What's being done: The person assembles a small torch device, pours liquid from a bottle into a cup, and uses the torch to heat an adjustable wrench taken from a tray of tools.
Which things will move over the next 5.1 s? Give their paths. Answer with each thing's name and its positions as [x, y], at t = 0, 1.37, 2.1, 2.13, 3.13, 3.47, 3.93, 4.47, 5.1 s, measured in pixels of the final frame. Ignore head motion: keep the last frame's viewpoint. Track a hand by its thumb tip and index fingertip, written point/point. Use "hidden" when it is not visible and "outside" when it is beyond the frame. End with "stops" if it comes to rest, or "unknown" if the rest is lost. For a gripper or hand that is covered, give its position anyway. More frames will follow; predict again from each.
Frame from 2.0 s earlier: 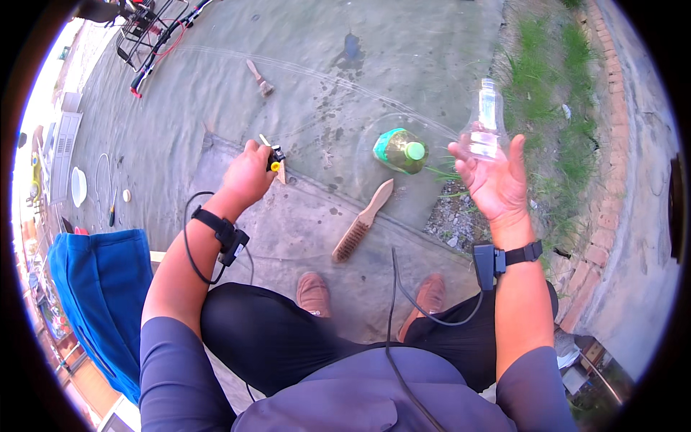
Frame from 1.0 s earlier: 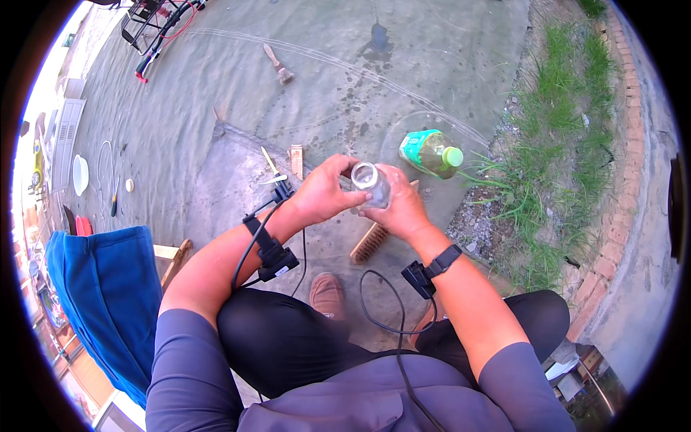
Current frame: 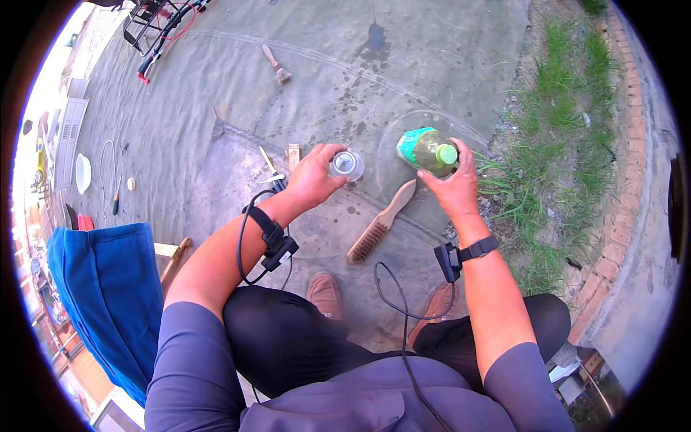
green plastic bottle with teal label: [425, 150] [430, 235] [425, 220] [425, 219] [421, 216] [421, 216] [418, 216] [416, 215] [401, 185]
light green bottle cap: [447, 154] [404, 258] [398, 231] [397, 228] [386, 223] [391, 232] [390, 230] [376, 220] [236, 183]
left hand: [345, 179]/[343, 149] [389, 257]/[398, 221] [384, 235]/[380, 202] [380, 232]/[374, 200] [380, 226]/[371, 196] [388, 234]/[387, 200] [384, 235]/[382, 201] [382, 213]/[359, 196] [285, 148]/[290, 154]
right hand: [422, 174]/[454, 139] [422, 253]/[420, 206] [423, 240]/[424, 190] [423, 239]/[424, 190] [419, 234]/[420, 186] [419, 235]/[419, 185] [418, 233]/[417, 186] [415, 228]/[417, 187] [413, 200]/[404, 160]

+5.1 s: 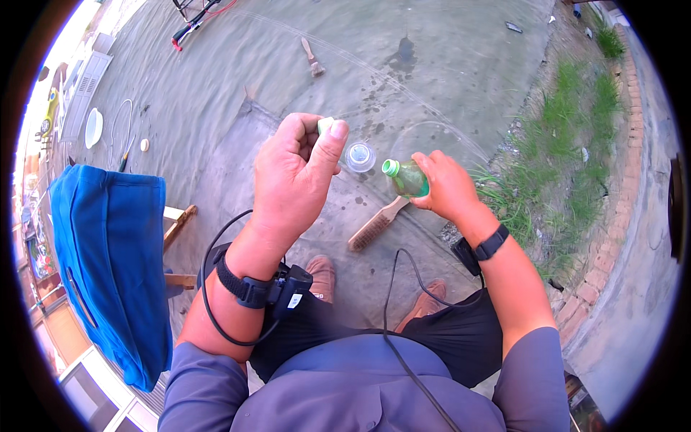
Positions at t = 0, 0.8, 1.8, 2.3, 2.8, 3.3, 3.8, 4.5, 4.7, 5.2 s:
green plastic bottle with teal label: [411, 180] [397, 168] [395, 168] [394, 168] [393, 168] [393, 168] [393, 167] [405, 177] [411, 185] [421, 185]
light green bottle cap: [326, 126] hidden [311, 123] [313, 122] [314, 122] [315, 123] [315, 121] [367, 165] [378, 171] [393, 172]
right hand: [418, 197]/[416, 160] [406, 186]/[403, 150] [402, 186]/[403, 154] [401, 186]/[401, 154] [402, 186]/[401, 154] [401, 186]/[402, 154] [401, 185]/[402, 154] [408, 196]/[408, 150] [416, 205]/[416, 156] [425, 208]/[430, 159]

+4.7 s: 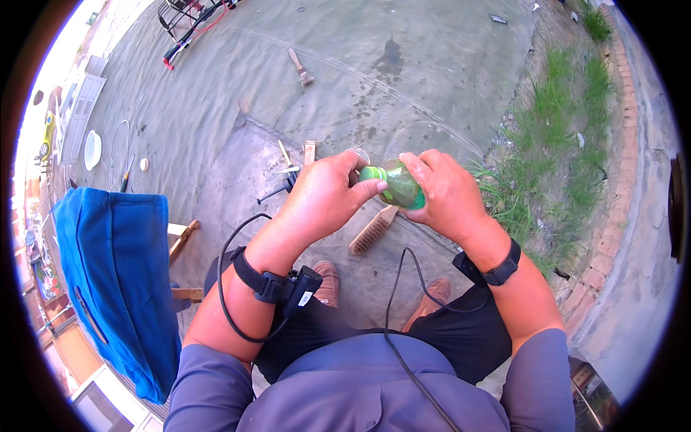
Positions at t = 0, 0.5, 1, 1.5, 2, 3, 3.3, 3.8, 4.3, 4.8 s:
green plastic bottle with teal label: [403, 186] [418, 187] [419, 189] [420, 189] [418, 191] [420, 196] [419, 195] [419, 194] [423, 140] [423, 150]
light green bottle cap: [369, 175] [381, 175] [380, 178] [382, 177] [381, 181] [383, 183] [382, 182] [382, 181] [444, 131] [460, 156]
left hand: [376, 187]/[361, 172] [386, 193]/[386, 166] [389, 194]/[385, 166] [387, 193]/[383, 171] [390, 195]/[384, 173] [396, 193]/[384, 175] [394, 193]/[381, 178] [384, 188]/[369, 172] [266, 192]/[261, 185] [292, 199]/[285, 183]
right hand: [410, 205]/[406, 158] [419, 208]/[419, 159] [420, 210]/[420, 160] [419, 209]/[419, 163] [417, 209]/[417, 165] [415, 214]/[415, 171] [416, 211]/[417, 168] [414, 211]/[416, 166] [429, 158]/[445, 122] [438, 175]/[454, 136]

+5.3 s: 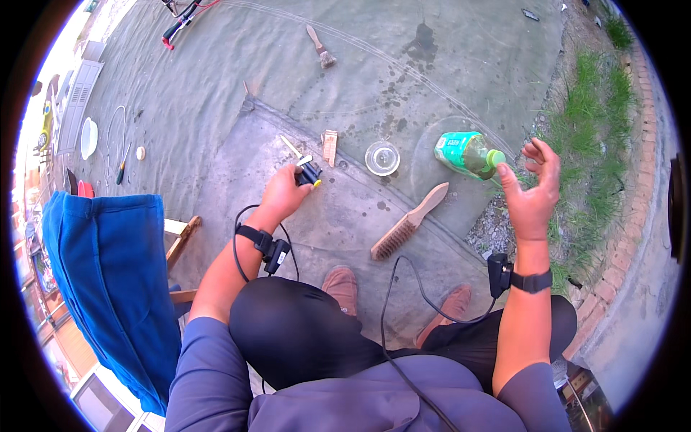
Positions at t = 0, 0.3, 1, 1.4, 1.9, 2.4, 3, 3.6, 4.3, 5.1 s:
clear plastic oil can bottle: [381, 159] [381, 159] [380, 154] [432, 170] [499, 207] [528, 201] [530, 187] [527, 183] [526, 191] [512, 218]
black pump head with yellow spout: [308, 172] [295, 124] [283, 72] outside [554, 171] [574, 186] [558, 174] [537, 164] [555, 167] [561, 177]
left hand: [309, 188]/[298, 173] [293, 137]/[288, 121] [267, 88]/[276, 69] [395, 21]/outside [516, 204]/[501, 113] [527, 211]/[519, 122] [528, 208]/[511, 128] [507, 179]/[491, 128] [517, 190]/[507, 116] [529, 200]/[515, 101]
right hand: [492, 168]/[527, 138] [408, 183]/[420, 148] [377, 168]/[386, 137] [432, 184]/[436, 133] [483, 214]/[500, 160] [501, 203]/[526, 150] [503, 190]/[530, 147] [501, 186]/[530, 150] [497, 198]/[517, 143] [495, 208]/[511, 148]

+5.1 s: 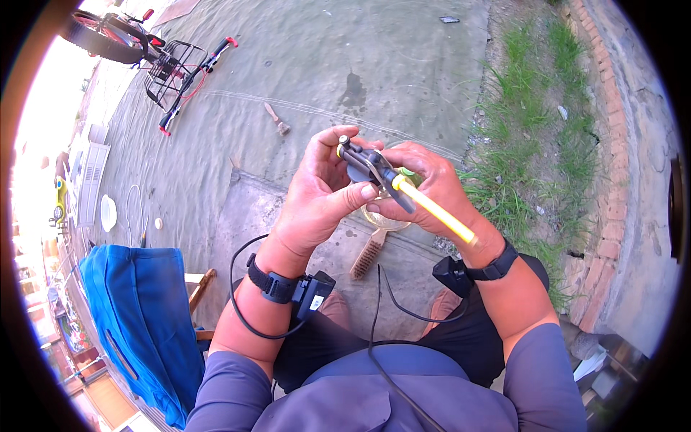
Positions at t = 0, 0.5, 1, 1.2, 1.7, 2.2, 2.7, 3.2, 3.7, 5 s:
clear plastic oil can bottle: [389, 207] [396, 186] [400, 189] [402, 192] [395, 177] [391, 184] [406, 195] [404, 189] [416, 208] [468, 156]
black pump head with yellow spout: [365, 164] [375, 145] [373, 147] [375, 150] [405, 112] [434, 107] [465, 124] [465, 124] [475, 144] [512, 117]
left hand: [375, 189]/[357, 125] [359, 184]/[351, 117] [367, 183]/[348, 124] [367, 186]/[351, 127] [393, 202]/[369, 147] [375, 200]/[393, 157] [379, 207]/[410, 179] [391, 204]/[403, 171] [380, 201]/[432, 191] [376, 176]/[383, 173]
right hand: [374, 205]/[376, 157] [378, 190]/[384, 145] [383, 191]/[389, 148] [386, 197]/[388, 153] [398, 164]/[395, 130] [453, 154]/[417, 107] [445, 156]/[425, 129] [442, 149]/[428, 128] [466, 184]/[417, 117] [486, 126]/[482, 96]

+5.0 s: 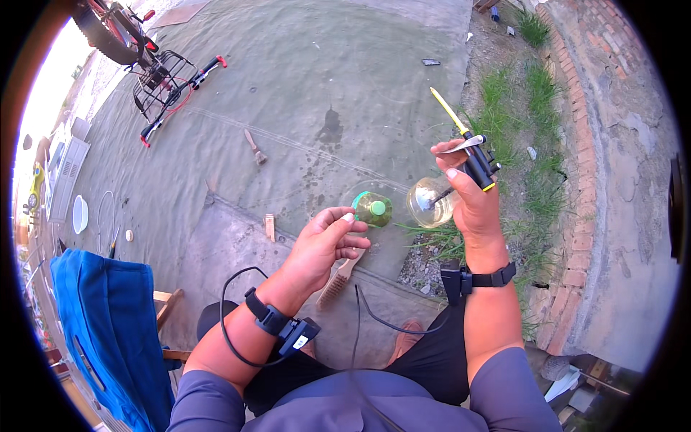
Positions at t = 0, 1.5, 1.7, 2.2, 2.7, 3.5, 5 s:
clear plastic oil can bottle: [434, 200] [408, 282] [467, 342] hidden hidden hidden hidden
black pump head with yellow spout: [478, 164] [448, 246] [521, 295] hidden hidden hidden hidden
left hand: [346, 215]/[353, 211] [348, 295]/[349, 288] [350, 359]/[343, 338] unknown
right hand: [453, 172]/[452, 144] [422, 268]/[416, 225] [484, 325]/[468, 262] unknown

